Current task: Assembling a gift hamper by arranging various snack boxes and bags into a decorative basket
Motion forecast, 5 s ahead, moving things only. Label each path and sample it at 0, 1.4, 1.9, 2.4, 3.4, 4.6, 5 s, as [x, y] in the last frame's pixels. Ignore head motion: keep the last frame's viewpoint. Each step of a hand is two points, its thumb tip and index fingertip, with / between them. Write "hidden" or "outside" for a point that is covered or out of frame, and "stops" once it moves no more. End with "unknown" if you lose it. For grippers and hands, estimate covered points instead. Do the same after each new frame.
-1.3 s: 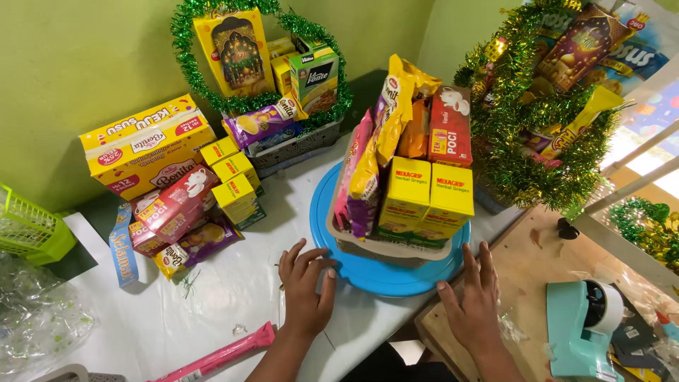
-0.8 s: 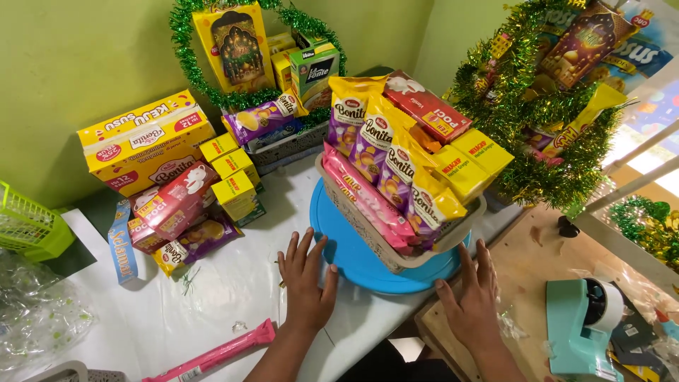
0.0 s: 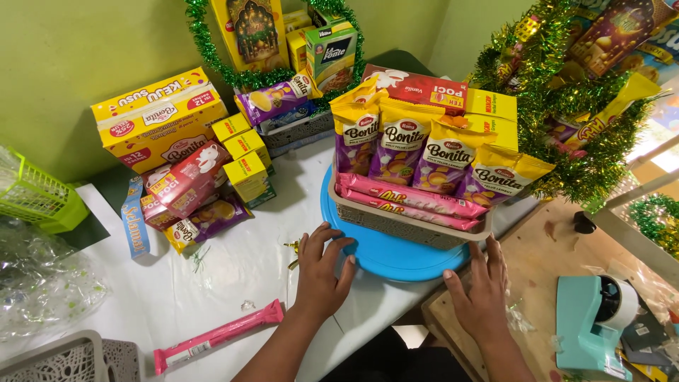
blue round turntable: [400, 218] [406, 215] [430, 221] stops
beige basket filled with snacks: [412, 186] [413, 184] [428, 164] stops
right hand: [449, 272]/[470, 242] [454, 272]/[460, 251] [544, 301]/[542, 281] outside outside outside unknown

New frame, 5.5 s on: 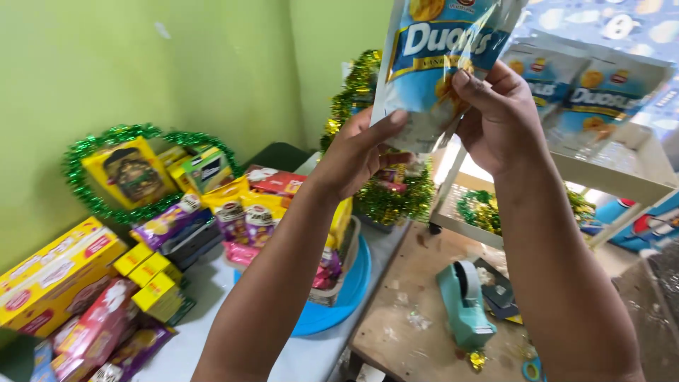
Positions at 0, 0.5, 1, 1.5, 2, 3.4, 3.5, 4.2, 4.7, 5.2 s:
blue round turntable: [308, 274] [308, 274] [308, 274] [308, 274] [308, 274] [308, 274] [308, 274] [308, 274] [308, 274] [295, 281]
white and blue Duosus snack pouch: [440, 58] [332, 102] [320, 130] [403, 110] [420, 145] [546, 211] [551, 219] [525, 213] [451, 164] [337, 126]
left hand: [399, 115]/[414, 109] [323, 198]/[317, 170] [299, 196]/[301, 182] [305, 219]/[316, 219] [365, 235]/[374, 229] [432, 302]/[426, 308] [430, 303]/[421, 309] [438, 322]/[437, 305] [350, 333]/[363, 323] [292, 351]/[297, 323]
right hand: [460, 76]/[456, 59] [344, 114]/[339, 105] [337, 139]/[331, 133] [416, 136]/[422, 116] [411, 177]/[435, 157] [515, 240]/[560, 212] [519, 247]/[563, 221] [497, 243]/[535, 215] [438, 201]/[456, 170] [334, 166]/[343, 140]

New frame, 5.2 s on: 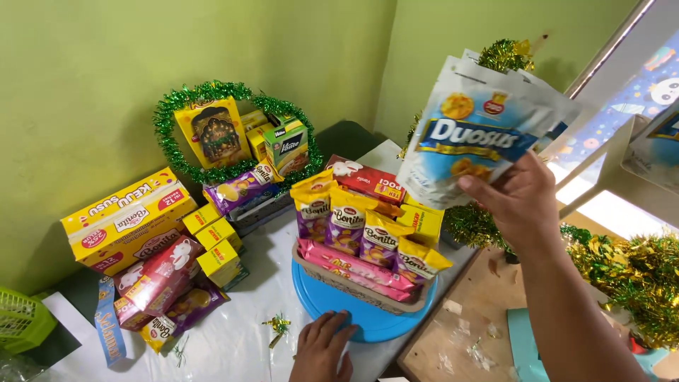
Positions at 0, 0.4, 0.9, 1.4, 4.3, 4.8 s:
beige basket filled with snacks: [366, 250] [370, 244] [365, 247] [361, 247] [373, 268] [370, 269]
white and blue Duosus snack pouch: [477, 135] [388, 128] [337, 150] [342, 161] [445, 131] [453, 154]
left hand: [346, 354]/[356, 327] [351, 359]/[359, 340] [353, 365]/[359, 350] [351, 363]/[357, 349] [314, 366]/[328, 328] [305, 346]/[310, 306]
right hand: [462, 182]/[479, 152] [392, 158]/[398, 137] [346, 176]/[346, 161] [353, 184]/[350, 167] unknown

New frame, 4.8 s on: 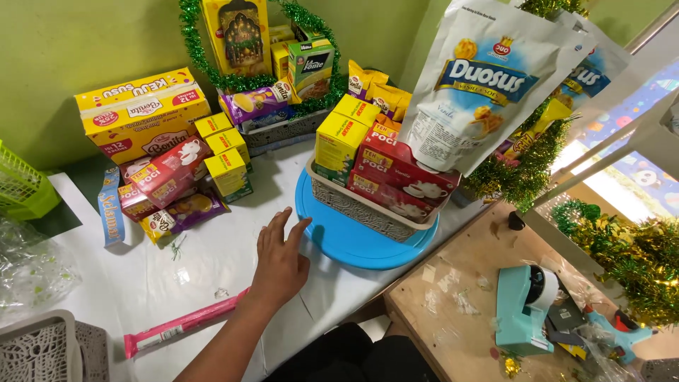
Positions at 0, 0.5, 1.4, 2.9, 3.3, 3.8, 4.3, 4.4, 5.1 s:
white and blue Duosus snack pouch: [486, 85] [456, 96] [368, 79] [478, 59] [476, 102] [400, 100] [363, 65] [366, 61] [380, 37]
left hand: [298, 259]/[309, 221] [303, 266]/[316, 229] [311, 267]/[319, 233] [313, 267]/[322, 237] [315, 267]/[323, 238] [313, 265]/[314, 229] [314, 267]/[317, 232] [314, 266]/[318, 232] [315, 267]/[321, 236]

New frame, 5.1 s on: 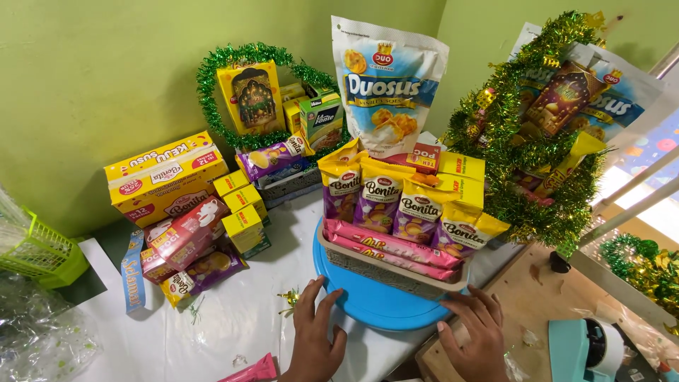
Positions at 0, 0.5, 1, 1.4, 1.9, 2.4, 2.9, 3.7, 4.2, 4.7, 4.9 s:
blue round turntable: [390, 265] [390, 265] [389, 266] [390, 263] [389, 269] [390, 270] [390, 264] [389, 259] [386, 250] [385, 255] [385, 256]
white and blue Duosus snack pouch: [386, 88] [411, 80] [392, 82] [369, 103] [365, 113] [368, 114] [398, 153] [418, 145] [400, 126] [376, 112] [364, 99]
left hand: [337, 327]/[341, 293] [336, 328]/[340, 292] [335, 327]/[339, 291] [335, 327]/[337, 288] [339, 328]/[334, 287] [347, 319]/[333, 283] [340, 327]/[335, 285] [352, 317]/[337, 276] [353, 320]/[338, 278] [348, 321]/[334, 282] [347, 322]/[333, 283]
right hand: [441, 321]/[442, 304] [419, 345]/[411, 328] [451, 312]/[445, 308] [459, 309]/[459, 295] [449, 314]/[445, 310] [429, 330]/[425, 319] [453, 309]/[465, 283] [424, 322]/[455, 282] [414, 317]/[445, 280] [414, 339]/[420, 316] [421, 338]/[423, 318]

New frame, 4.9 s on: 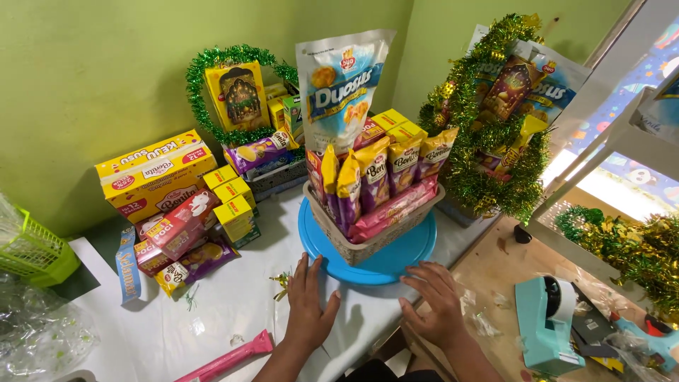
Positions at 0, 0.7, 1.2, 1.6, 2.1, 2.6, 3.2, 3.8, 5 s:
white and blue Duosus snack pouch: [342, 90] [359, 66] [396, 69] [437, 85] [443, 105] [432, 116] [337, 88] [377, 70] [341, 80]
right hand: [401, 297]/[403, 279] [424, 279]/[428, 257] [419, 286]/[411, 276] [428, 275]/[432, 255] [428, 275]/[435, 251] [408, 297]/[404, 276] [426, 279]/[425, 261] [419, 283]/[415, 266] [408, 298]/[402, 273]

